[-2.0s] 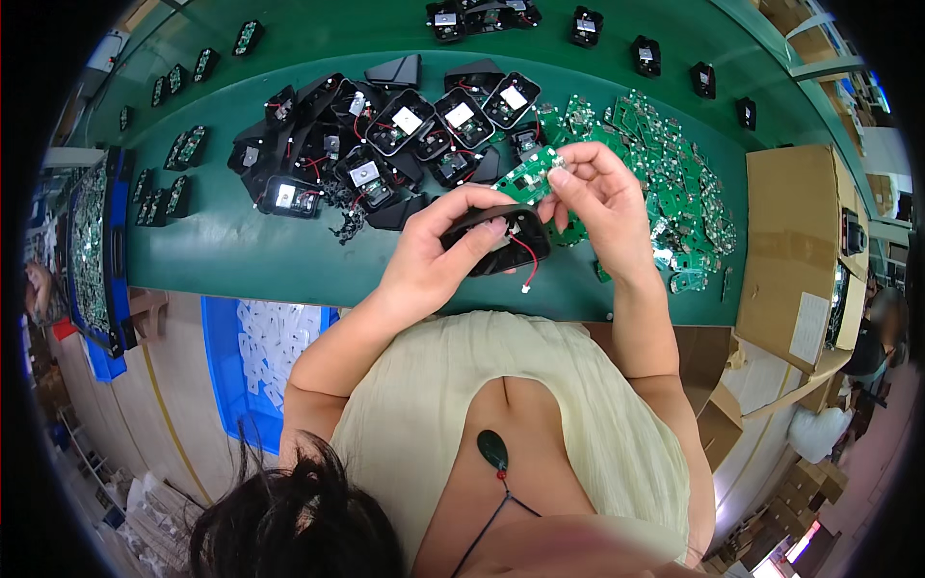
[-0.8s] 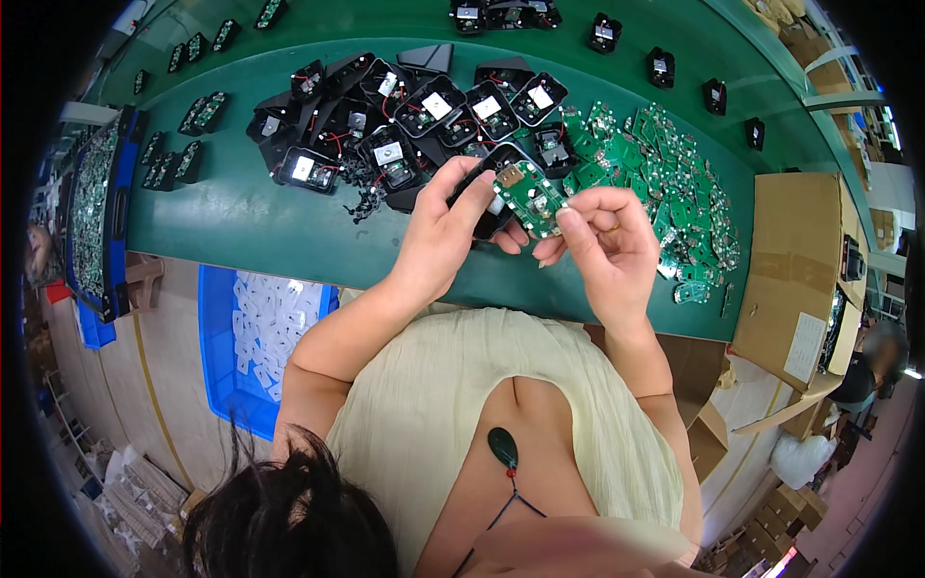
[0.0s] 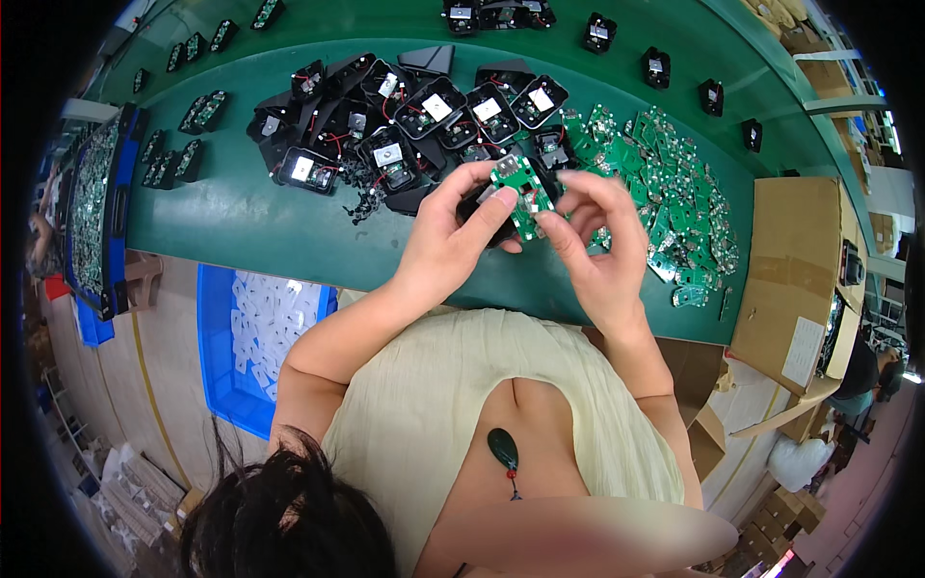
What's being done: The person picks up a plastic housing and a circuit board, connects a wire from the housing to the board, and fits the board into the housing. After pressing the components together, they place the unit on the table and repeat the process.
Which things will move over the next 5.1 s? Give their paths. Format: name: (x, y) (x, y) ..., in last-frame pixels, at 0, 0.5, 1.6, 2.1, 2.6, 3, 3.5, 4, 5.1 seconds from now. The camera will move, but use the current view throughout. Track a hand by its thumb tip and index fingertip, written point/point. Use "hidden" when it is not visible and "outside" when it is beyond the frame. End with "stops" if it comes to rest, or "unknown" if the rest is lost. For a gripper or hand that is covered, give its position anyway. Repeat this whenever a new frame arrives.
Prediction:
black plastic housing: (488, 205) (489, 201) (490, 198) (496, 206) (498, 207) (503, 208) (505, 211) (477, 177) (481, 189)
green circuit board: (522, 194) (519, 190) (515, 192) (520, 194) (520, 195) (527, 192) (527, 194) (507, 168) (529, 193)
left hand: (512, 195)/(513, 166) (509, 201)/(524, 183) (516, 213)/(500, 161) (517, 218)/(506, 160) (514, 220)/(504, 165) (516, 217)/(517, 164) (516, 218)/(519, 166) (497, 187)/(486, 141) (488, 189)/(487, 138)
right hand: (548, 212)/(565, 185) (549, 202)/(552, 192) (538, 208)/(542, 194) (546, 206)/(553, 198) (542, 210)/(546, 197) (552, 211)/(555, 199) (541, 215)/(544, 206) (502, 218)/(527, 155) (529, 207)/(542, 172)

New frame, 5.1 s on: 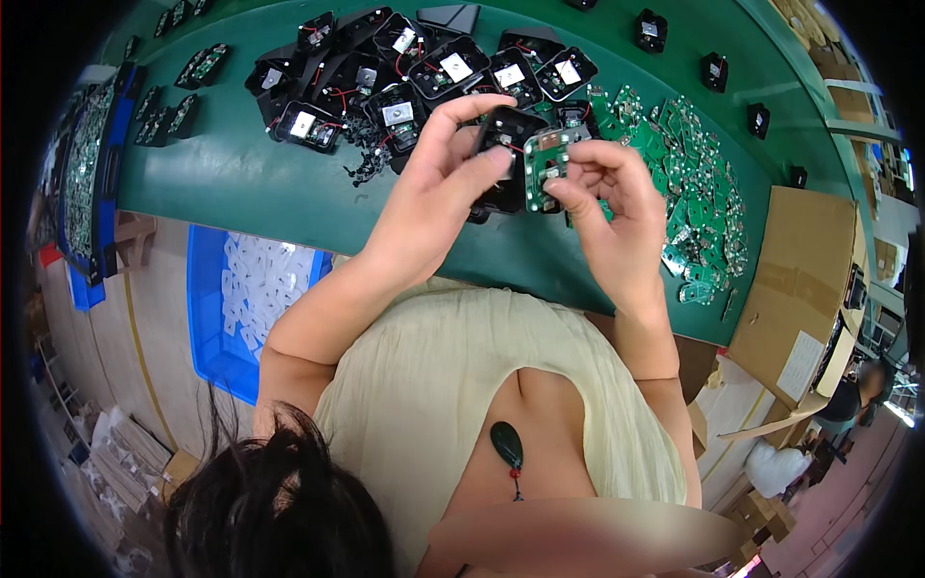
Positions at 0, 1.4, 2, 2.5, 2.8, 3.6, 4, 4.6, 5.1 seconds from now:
black plastic housing: (504, 159) (517, 166) outside outside outside stops
green circuit board: (554, 169) (519, 162) outside outside outside stops
bunch of black plastic housings: hidden hidden outside outside outside outside (288, 40) (335, 57) (301, 45)
left hand: (509, 160)/(512, 104) (517, 169)/(525, 115) outside outside outside outside (296, 21)/(299, 22) outside outside/(581, 1)
right hand: (550, 184)/(568, 148) (535, 184)/(542, 156) outside outside outside outside (319, 42)/(296, 6) (323, 105)/(300, 86) (612, 56)/(641, 3)

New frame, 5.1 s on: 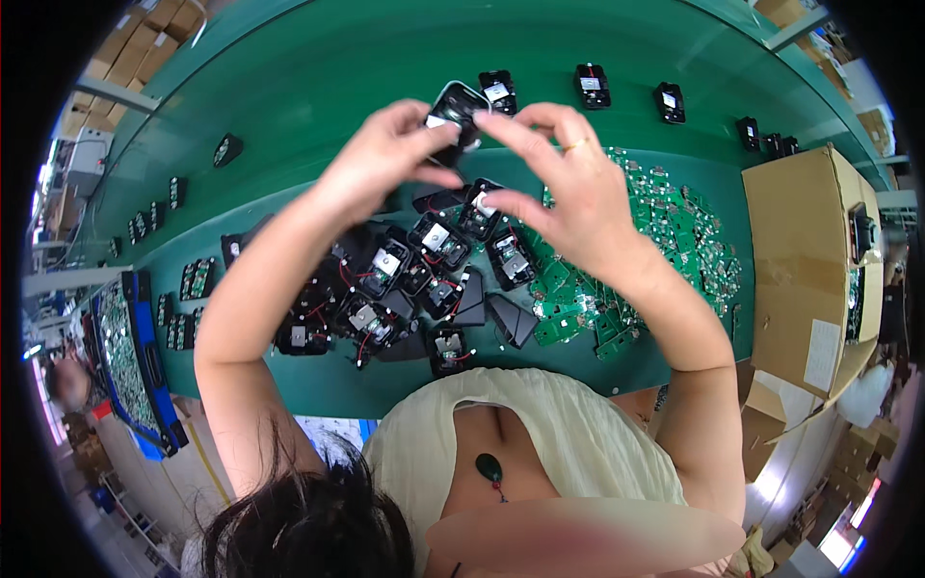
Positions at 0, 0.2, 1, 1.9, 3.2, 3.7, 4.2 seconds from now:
black plastic housing: (454, 121) (462, 216) (497, 370) (498, 355) (475, 331) (480, 351) (481, 357)
green circuit board: hidden hidden hidden (589, 230) (516, 351) (509, 332) (507, 354)
left hand: (459, 123)/(457, 120) (474, 206)/(484, 201) (495, 360)/(502, 338) (493, 340)/(503, 319) (476, 319)/(484, 308) (489, 335)/(487, 313) (501, 344)/(501, 322)
right hand: (495, 194)/(489, 125) (478, 271)/(474, 213) (604, 192)/(611, 164) (602, 236)/(606, 225) (554, 364)/(559, 335) (538, 348)/(544, 326) (520, 355)/(516, 351)

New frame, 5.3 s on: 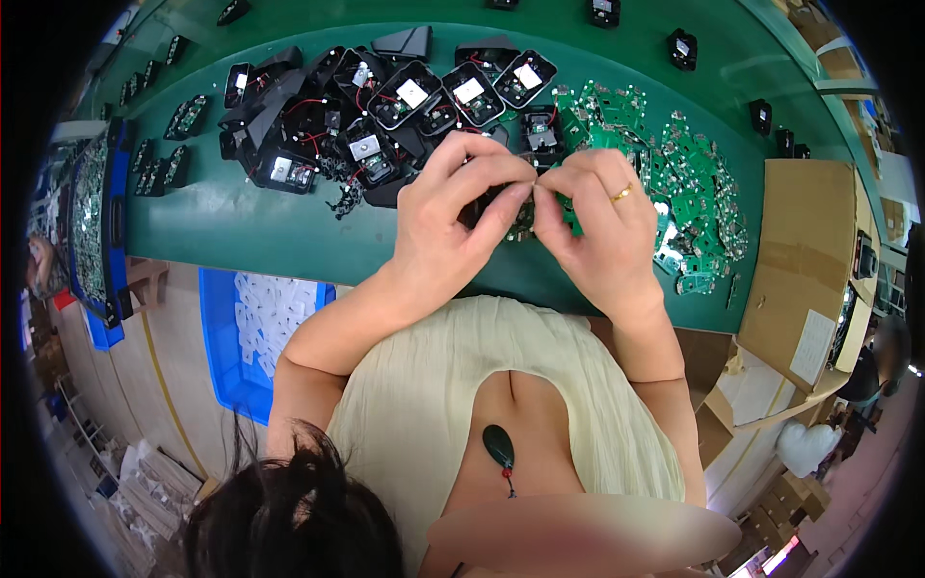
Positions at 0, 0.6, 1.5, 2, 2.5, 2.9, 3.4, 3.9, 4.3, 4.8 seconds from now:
black plastic housing: (488, 199) (482, 186) (482, 199) (477, 194) (477, 204) (476, 205) (475, 203) (482, 209) (479, 200) (472, 188)
green circuit board: (522, 202) (515, 183) (511, 182) (510, 179) (509, 187) (507, 188) (507, 186) (510, 190) (514, 180) (504, 183)
left hand: (517, 187)/(527, 169) (502, 201)/(501, 141) (505, 213)/(499, 148) (499, 205)/(489, 139) (500, 213)/(493, 149) (497, 214)/(492, 152) (497, 216)/(490, 152) (494, 216)/(499, 156) (487, 194)/(494, 147) (472, 176)/(480, 145)
right hand: (547, 189)/(554, 179) (546, 199)/(554, 187) (534, 201)/(531, 183) (530, 189)/(539, 177) (527, 196)/(535, 190) (524, 194)/(532, 186) (519, 198)/(530, 186) (508, 193)/(526, 192) (518, 177)/(538, 145) (511, 204)/(539, 158)

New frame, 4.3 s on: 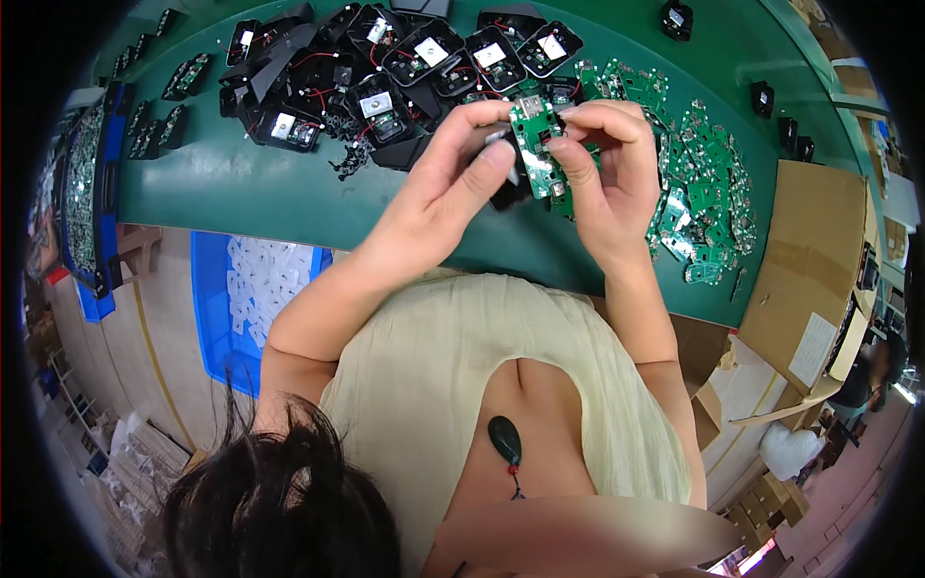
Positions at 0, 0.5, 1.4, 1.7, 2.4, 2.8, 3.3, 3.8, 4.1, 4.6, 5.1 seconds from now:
black plastic housing: (500, 165) (491, 152) (530, 142) (529, 146) (514, 146) (511, 151) (507, 151) (513, 149) (524, 156) (499, 144) outside
green circuit board: (541, 146) (527, 149) (538, 143) (532, 147) (522, 144) (514, 151) (509, 152) (514, 148) (528, 152) (501, 143) outside
left hand: (511, 158)/(520, 111) (493, 140)/(502, 109) (496, 140)/(519, 108) (501, 146)/(512, 107) (515, 161)/(504, 104) (502, 145)/(496, 106) (500, 134)/(511, 140) (511, 143)/(499, 120) (518, 160)/(503, 120) (502, 138)/(483, 107) outside
right hand: (545, 143)/(569, 112) (534, 172)/(568, 126) (547, 153)/(560, 143) (541, 155)/(553, 146) (531, 155)/(540, 145) (533, 163)/(565, 107) (523, 146)/(525, 112) (533, 148)/(541, 96) (529, 163)/(556, 101) (516, 139)/(532, 87) outside

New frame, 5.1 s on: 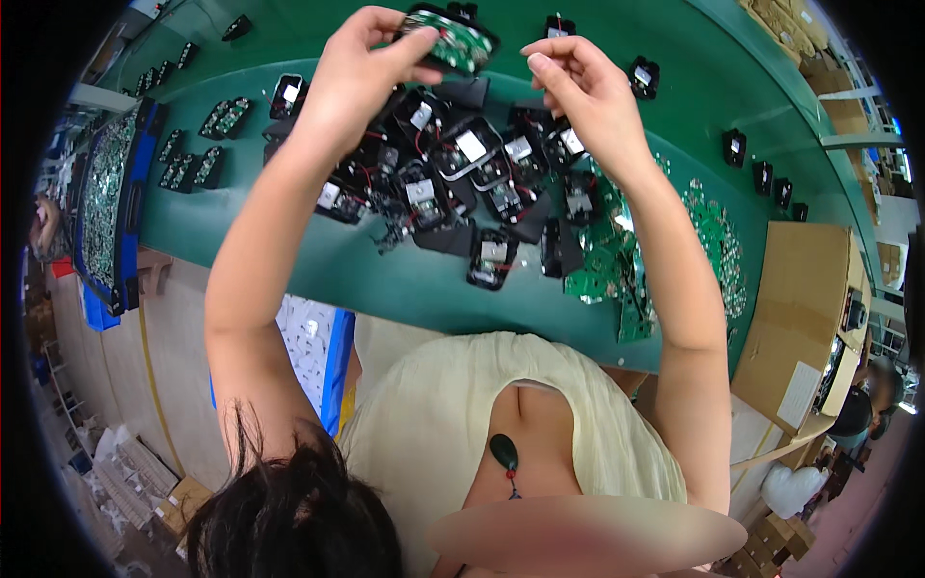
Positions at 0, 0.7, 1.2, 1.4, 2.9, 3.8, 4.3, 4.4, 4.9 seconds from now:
black plastic housing: (445, 40) (380, 17) stops
green circuit board: (447, 42) (378, 14) stops
black plastic housing: (462, 10) (467, 35) (476, 166) (481, 219) (567, 268) (544, 246) (539, 260) (541, 265) (544, 253)
green circuit board: hidden hidden hidden hidden (578, 204) (581, 245) (572, 246) stops
left hand: (435, 36)/(423, 39) (447, 18)/(430, 4) (475, 171)/(469, 137) (480, 208)/(487, 200) (559, 246)/(568, 238) (550, 230)/(560, 223) (557, 242)/(562, 223) (560, 245)/(566, 224) (560, 244)/(565, 238)
right hand: (528, 64)/(527, 54) (476, 24)/(474, 16) (540, 208)/(545, 188) (624, 202)/(629, 188) (599, 225)/(594, 214) (610, 254)/(614, 235) (594, 245)/(602, 228) (590, 250)/(596, 233) (591, 248)/(594, 236)

